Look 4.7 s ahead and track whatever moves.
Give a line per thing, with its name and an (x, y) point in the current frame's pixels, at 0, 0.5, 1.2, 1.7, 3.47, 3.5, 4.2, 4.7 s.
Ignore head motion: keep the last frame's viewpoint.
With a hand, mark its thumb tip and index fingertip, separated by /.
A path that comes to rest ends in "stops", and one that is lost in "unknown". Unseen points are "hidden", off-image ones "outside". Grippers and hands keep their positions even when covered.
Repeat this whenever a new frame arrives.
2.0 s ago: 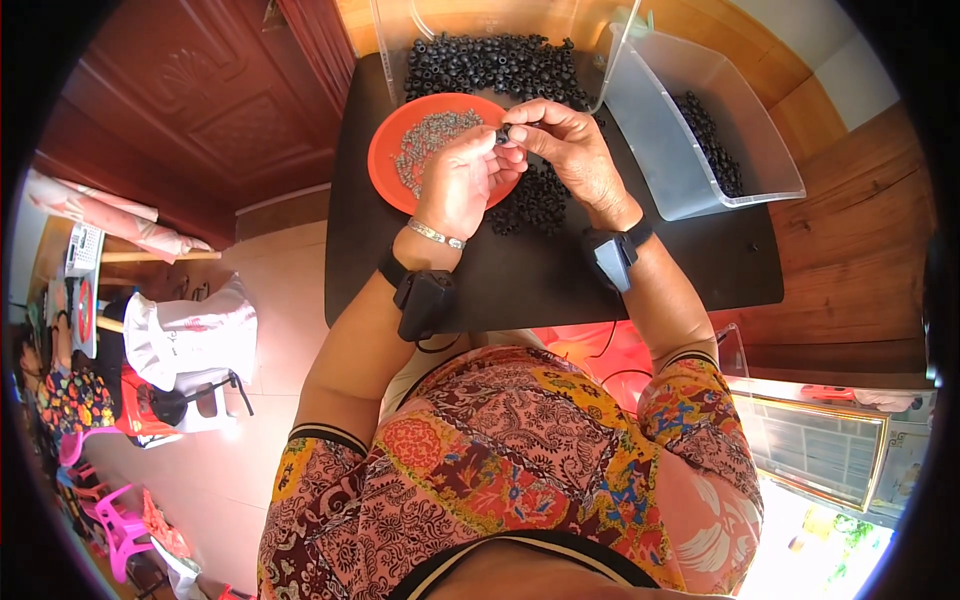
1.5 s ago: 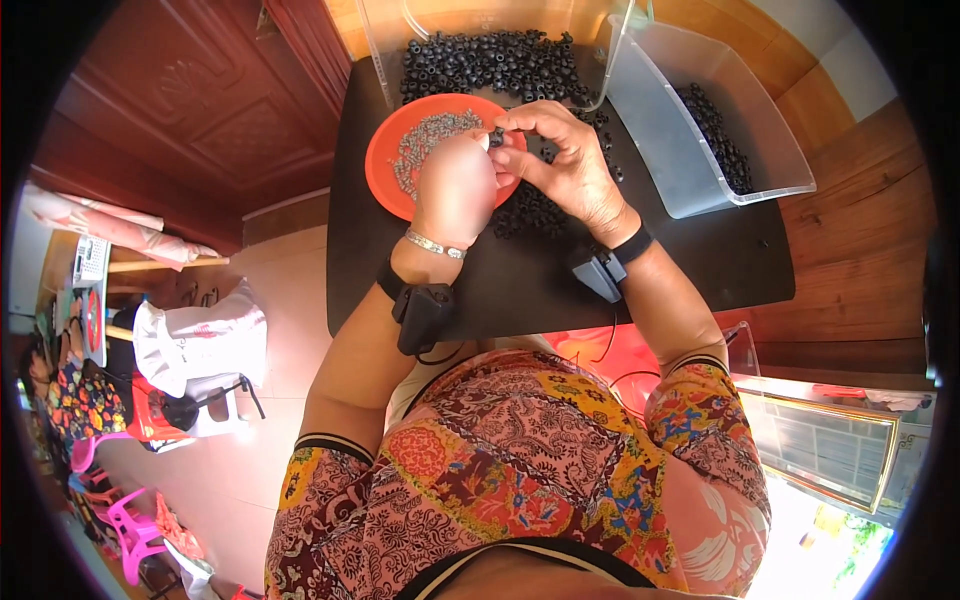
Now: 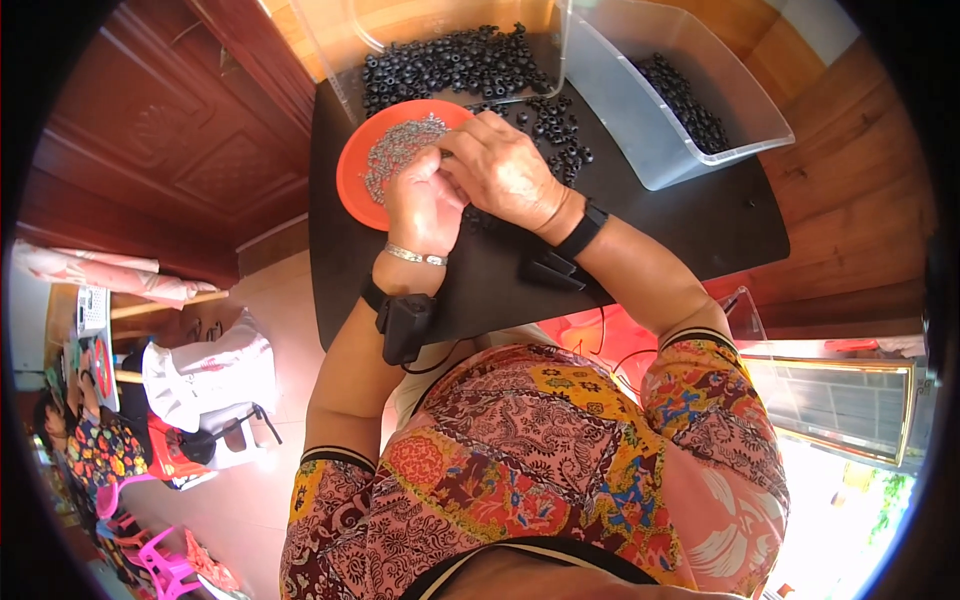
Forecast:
small black plastic cap: (446, 153) (667, 48) hidden hidden hidden hidden hidden hidden
small black plastic cap: hidden hidden hidden hidden (397, 127) (396, 128) (447, 137) (434, 140)
left hand: (434, 147)/(452, 141) (400, 131)/(416, 135) (414, 140)/(430, 142) (439, 137)/(464, 141) (386, 128)/(407, 130) (386, 129)/(407, 131) (431, 134)/(456, 141) (420, 139)/(438, 132)
right hand: (454, 166)/(449, 149) (661, 33)/(676, 5) (494, 135)/(486, 123) (464, 143)/(458, 123) (455, 170)/(457, 161) (454, 169)/(455, 160) (454, 118)/(446, 121) (439, 146)/(441, 129)

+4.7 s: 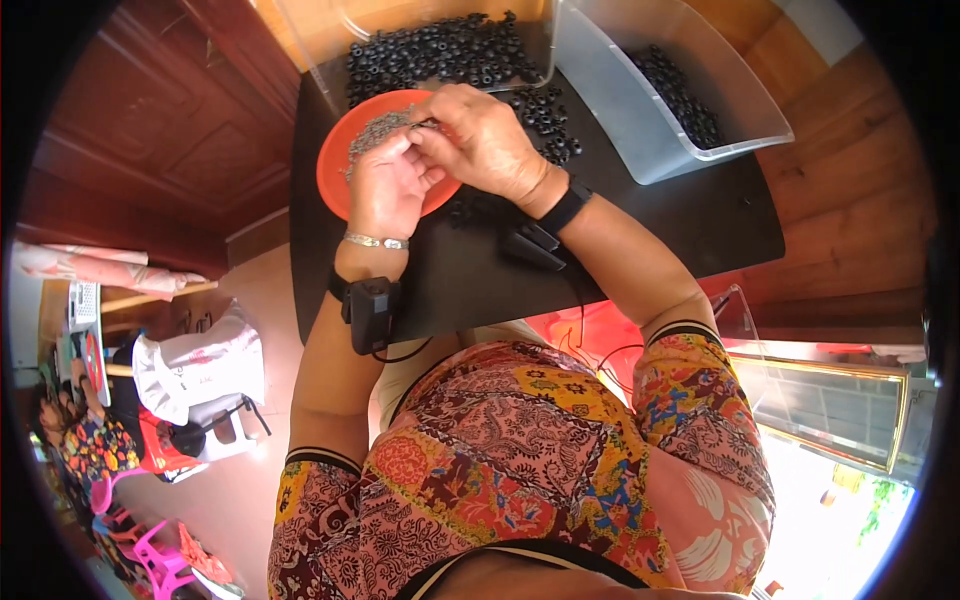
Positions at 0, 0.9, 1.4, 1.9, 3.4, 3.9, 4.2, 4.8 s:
small black plastic cap: (417, 129) (414, 127) (413, 124) (424, 127) (433, 127) (436, 129) (437, 132) (630, 3)
left hand: (403, 128)/(422, 121) (392, 126)/(413, 125) (397, 122)/(419, 132) (407, 123)/(430, 134) (417, 124)/(435, 129) (422, 129)/(439, 125) (422, 127)/(438, 127) (391, 122)/(418, 126)
right hand: (422, 135)/(424, 118) (431, 133)/(437, 120) (517, 108)/(528, 104) (514, 118)/(517, 111) (448, 122)/(435, 113) (440, 149)/(442, 115) (442, 144)/(439, 120) (608, 1)/outside

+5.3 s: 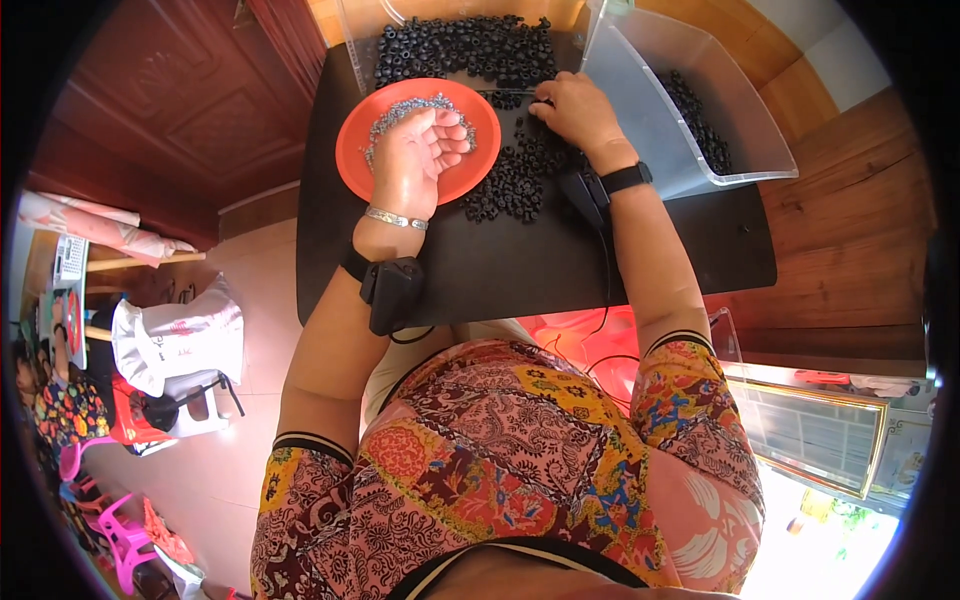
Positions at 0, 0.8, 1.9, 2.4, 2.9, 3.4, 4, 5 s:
small black plastic cap: hidden (474, 121) (454, 111) (396, 92) (453, 110) (444, 118) stops
left hand: (428, 110)/(449, 119) (456, 117)/(468, 121) (438, 105)/(456, 111) (382, 92)/(404, 97) (437, 108)/(460, 110) (430, 107)/(448, 106) (423, 107)/(446, 114) (429, 110)/(451, 119)
right hand: (539, 102)/(542, 94) (480, 128)/(477, 108) (465, 119)/(464, 104) (453, 160)/(446, 151) (466, 108)/(462, 98) (459, 129)/(450, 107) (545, 86)/(545, 81) (528, 110)/(521, 104)

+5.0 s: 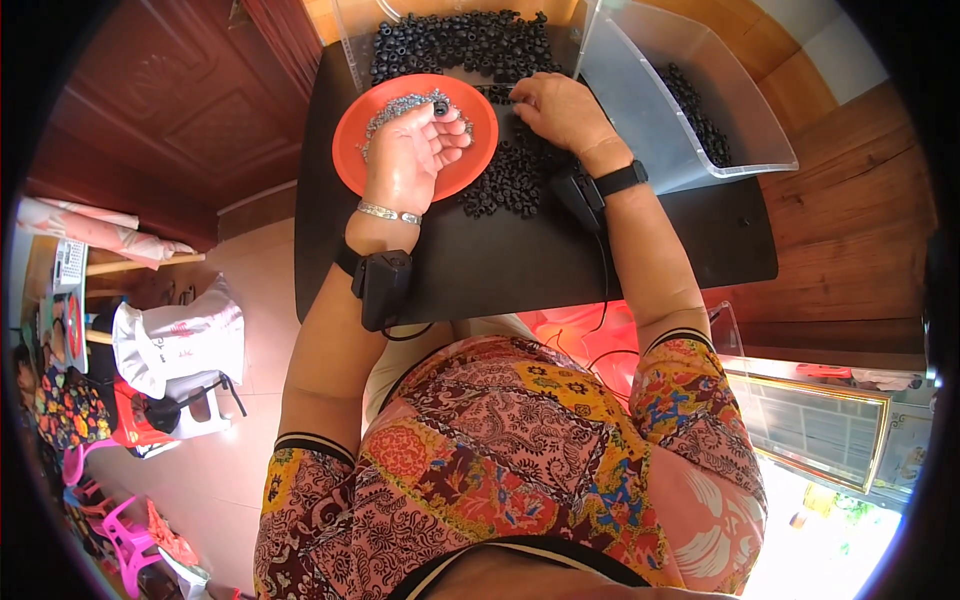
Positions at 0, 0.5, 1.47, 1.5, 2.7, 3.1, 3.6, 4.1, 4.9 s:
small black plastic cap: (441, 108) (446, 110) (461, 118) stops
small black plastic insert: hidden (488, 90) (460, 107) (459, 107) hidden hidden hidden hidden hidden
left hand: (426, 105)/(449, 115) (432, 107)/(453, 118) (446, 114)/(464, 121) (446, 114)/(463, 121) (439, 109)/(456, 111) (440, 114)/(456, 113) (446, 109)/(469, 111) (446, 109)/(467, 108) (441, 111)/(458, 113)
right hand: (526, 104)/(520, 98) (501, 88)/(486, 83) (471, 107)/(463, 102) (471, 108)/(462, 102) (459, 129)/(468, 102) (460, 135)/(467, 108) (468, 130)/(478, 103) (466, 135)/(474, 104) (470, 134)/(469, 105)

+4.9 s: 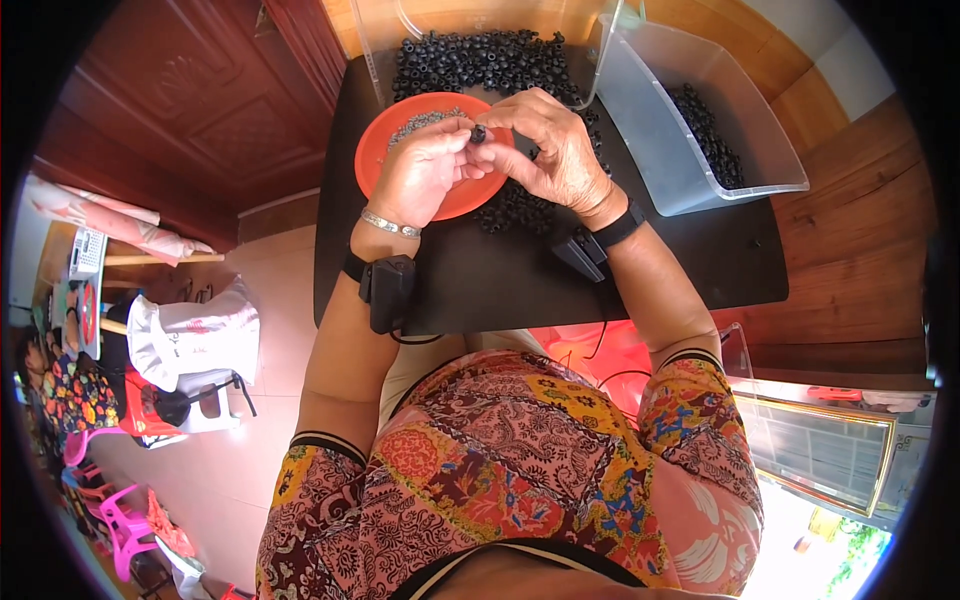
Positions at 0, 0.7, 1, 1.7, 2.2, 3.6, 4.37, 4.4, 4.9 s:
small black plastic cap: (477, 135) (474, 131) (476, 135) (475, 141) (659, 39) hidden hidden hidden hidden
small black plastic cap: hidden hidden hidden hidden hidden hidden (486, 136) (486, 136) (463, 119)
left hand: (460, 130)/(476, 133) (458, 129)/(476, 130) (461, 131)/(473, 129) (463, 136)/(480, 131) (441, 124)/(465, 128) (455, 127)/(479, 136) (472, 131)/(490, 132) (472, 131)/(489, 132) (446, 115)/(465, 122)
right hand: (486, 153)/(486, 125) (487, 139)/(483, 117) (482, 151)/(485, 118) (483, 151)/(481, 131) (641, 34)/(654, 18) (533, 131)/(536, 119) (493, 149)/(489, 123) (492, 148)/(489, 123) (481, 132)/(478, 113)

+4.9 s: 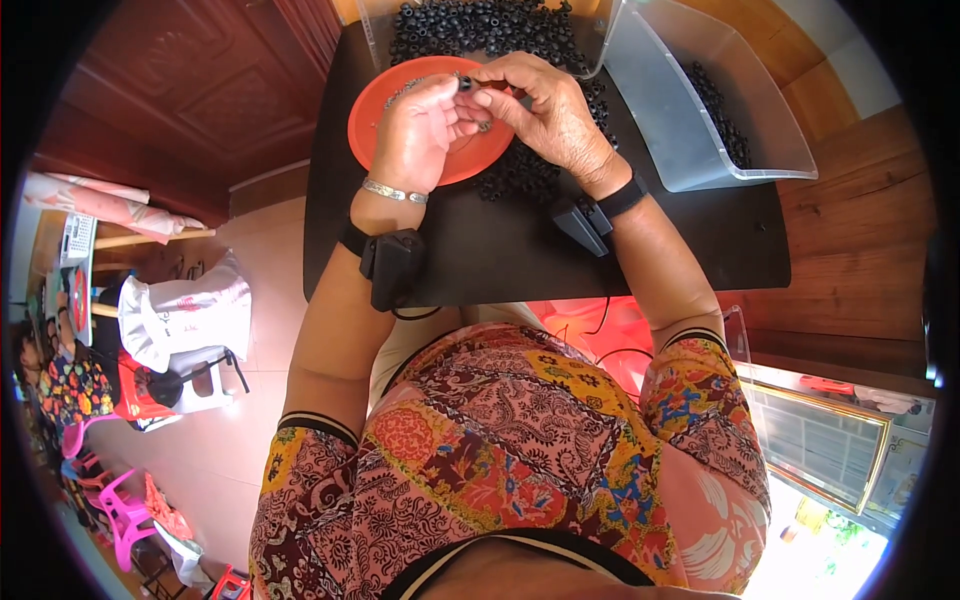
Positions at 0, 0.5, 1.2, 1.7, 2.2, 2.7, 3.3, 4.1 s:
orange plate of small metal springs: (430, 122) (437, 125) (454, 137) stops
small black plastic cap: (465, 82) (416, 70) (429, 73) (429, 74) (486, 98) (476, 99) (475, 92) (485, 97)
left hand: (447, 78)/(467, 86) (401, 70)/(425, 78) (413, 71)/(439, 79) (414, 71)/(441, 79) (472, 94)/(491, 101) (461, 91)/(485, 97) (460, 89)/(480, 102) (468, 89)/(493, 105)
right hand: (484, 96)/(481, 76) (502, 142)/(494, 134) (482, 149)/(473, 143) (484, 119)/(480, 111) (495, 91)/(490, 84) (482, 111)/(481, 90) (570, 77)/(577, 75) (500, 83)/(491, 82)

